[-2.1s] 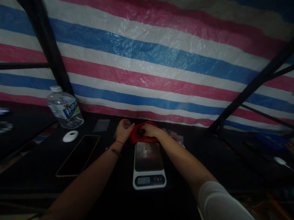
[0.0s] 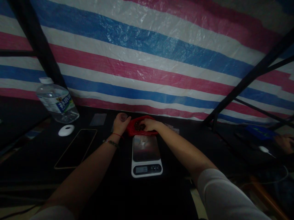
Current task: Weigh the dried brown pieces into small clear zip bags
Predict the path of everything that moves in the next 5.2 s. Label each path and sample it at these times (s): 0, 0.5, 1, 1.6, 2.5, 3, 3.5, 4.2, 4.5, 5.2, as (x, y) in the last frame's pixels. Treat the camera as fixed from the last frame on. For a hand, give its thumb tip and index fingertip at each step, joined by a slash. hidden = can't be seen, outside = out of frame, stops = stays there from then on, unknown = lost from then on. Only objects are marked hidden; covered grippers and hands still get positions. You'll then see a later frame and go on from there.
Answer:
right hand: (145, 129)/(139, 127) (144, 127)/(141, 128) (146, 128)/(142, 129) (141, 140)/(141, 140) (141, 140)/(139, 139) (145, 127)/(141, 128) (141, 129)/(136, 127) (141, 128)/(138, 128) (143, 127)/(140, 127) (144, 141)/(142, 144)

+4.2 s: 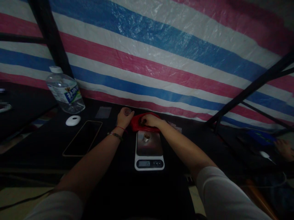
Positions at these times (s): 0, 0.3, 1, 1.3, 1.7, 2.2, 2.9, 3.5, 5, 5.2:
left hand: (133, 112)/(130, 111) (133, 112)/(130, 111) (133, 112)/(129, 110) (133, 112)/(130, 110) (133, 112)/(130, 111) (133, 112)/(129, 110) (136, 114)/(131, 111) stops
right hand: (145, 124)/(141, 124) (147, 123)/(144, 123) (149, 137)/(146, 139) (148, 137)/(145, 138) (149, 135)/(146, 137) (150, 136)/(147, 137) (145, 123)/(142, 122) stops

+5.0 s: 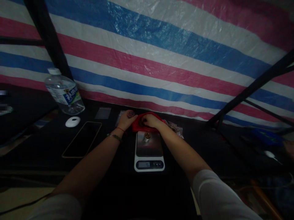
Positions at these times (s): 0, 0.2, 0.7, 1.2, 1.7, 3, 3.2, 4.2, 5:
right hand: (144, 123)/(141, 122) (146, 122)/(142, 122) (150, 124)/(146, 123) (153, 124)/(149, 123) (150, 137)/(146, 138) (152, 131)/(150, 131) (150, 133)/(150, 134) (155, 132)/(152, 132) (151, 133)/(149, 134)

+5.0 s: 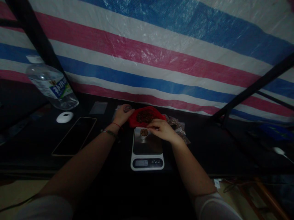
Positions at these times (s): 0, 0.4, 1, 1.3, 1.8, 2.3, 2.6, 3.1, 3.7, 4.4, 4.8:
small clear cup: (144, 134) (144, 134) (144, 134) (144, 134) (144, 133) (154, 117) (153, 119) (149, 119) stops
small clear zip bag: (127, 108) (126, 108) (124, 107) (124, 106) (123, 106) (137, 115) (142, 120) (142, 121) (139, 118) stops
left hand: (134, 110)/(131, 107) (133, 109)/(130, 106) (130, 108)/(128, 105) (131, 108)/(128, 105) (131, 108)/(125, 102) (144, 118)/(141, 114) (148, 126)/(146, 121) (148, 126)/(147, 119) (147, 122)/(143, 117) (148, 124)/(145, 118) (148, 125)/(146, 118)
right hand: (149, 130)/(146, 131) (132, 138)/(129, 138) (120, 140)/(121, 143) (150, 115)/(151, 114) (145, 137)/(143, 128) (150, 123)/(151, 113) (148, 124)/(151, 114) (149, 124)/(147, 113) (150, 122)/(149, 110) (151, 122)/(147, 111) (150, 123)/(149, 114)

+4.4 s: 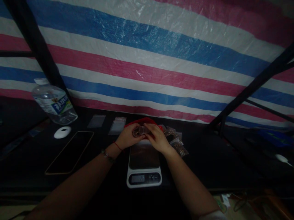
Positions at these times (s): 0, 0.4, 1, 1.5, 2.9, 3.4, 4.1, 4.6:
small clear cup: (144, 130) (144, 131) (147, 130) (142, 146) stops
small clear zip bag: (136, 131) (136, 132) (132, 128) (122, 131) (130, 123) (133, 126) stops
left hand: (144, 136)/(141, 130) (145, 137)/(142, 130) (140, 131)/(137, 124) (121, 120)/(135, 122) (134, 125)/(133, 121) (131, 121)/(130, 121) (129, 120)/(129, 120) (132, 122)/(131, 121)
right hand: (146, 134)/(143, 124) (146, 135)/(144, 126) (149, 136)/(145, 122) (142, 143)/(138, 131) (138, 118)/(136, 120) (137, 121)/(136, 121) (137, 120)/(136, 120) (134, 121)/(134, 122)

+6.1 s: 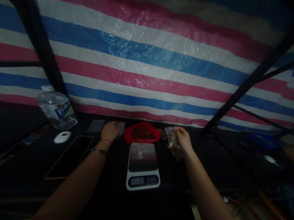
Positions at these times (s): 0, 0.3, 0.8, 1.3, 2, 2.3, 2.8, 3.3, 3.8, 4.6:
small clear zip bag: (172, 139) (166, 145) (174, 143) stops
small clear zip bag: (120, 129) (119, 127) (129, 122) (139, 130) (140, 133) (140, 131) (140, 130) (142, 130) (129, 127) (130, 129)
left hand: (121, 125)/(119, 123) (118, 131)/(115, 125) (126, 124)/(128, 119) (135, 131)/(138, 129) (135, 130)/(138, 128) (135, 129)/(135, 122) (134, 127)/(132, 120) (140, 135)/(148, 123) (132, 129)/(131, 126) (132, 131)/(132, 131)
right hand: (174, 128)/(172, 130) (170, 138)/(168, 136) (151, 125)/(149, 119) (148, 131)/(145, 128) (145, 135)/(140, 134) (147, 133)/(143, 131) (147, 133)/(142, 134) (142, 133)/(142, 128) (150, 126)/(148, 122) (150, 132)/(149, 125)

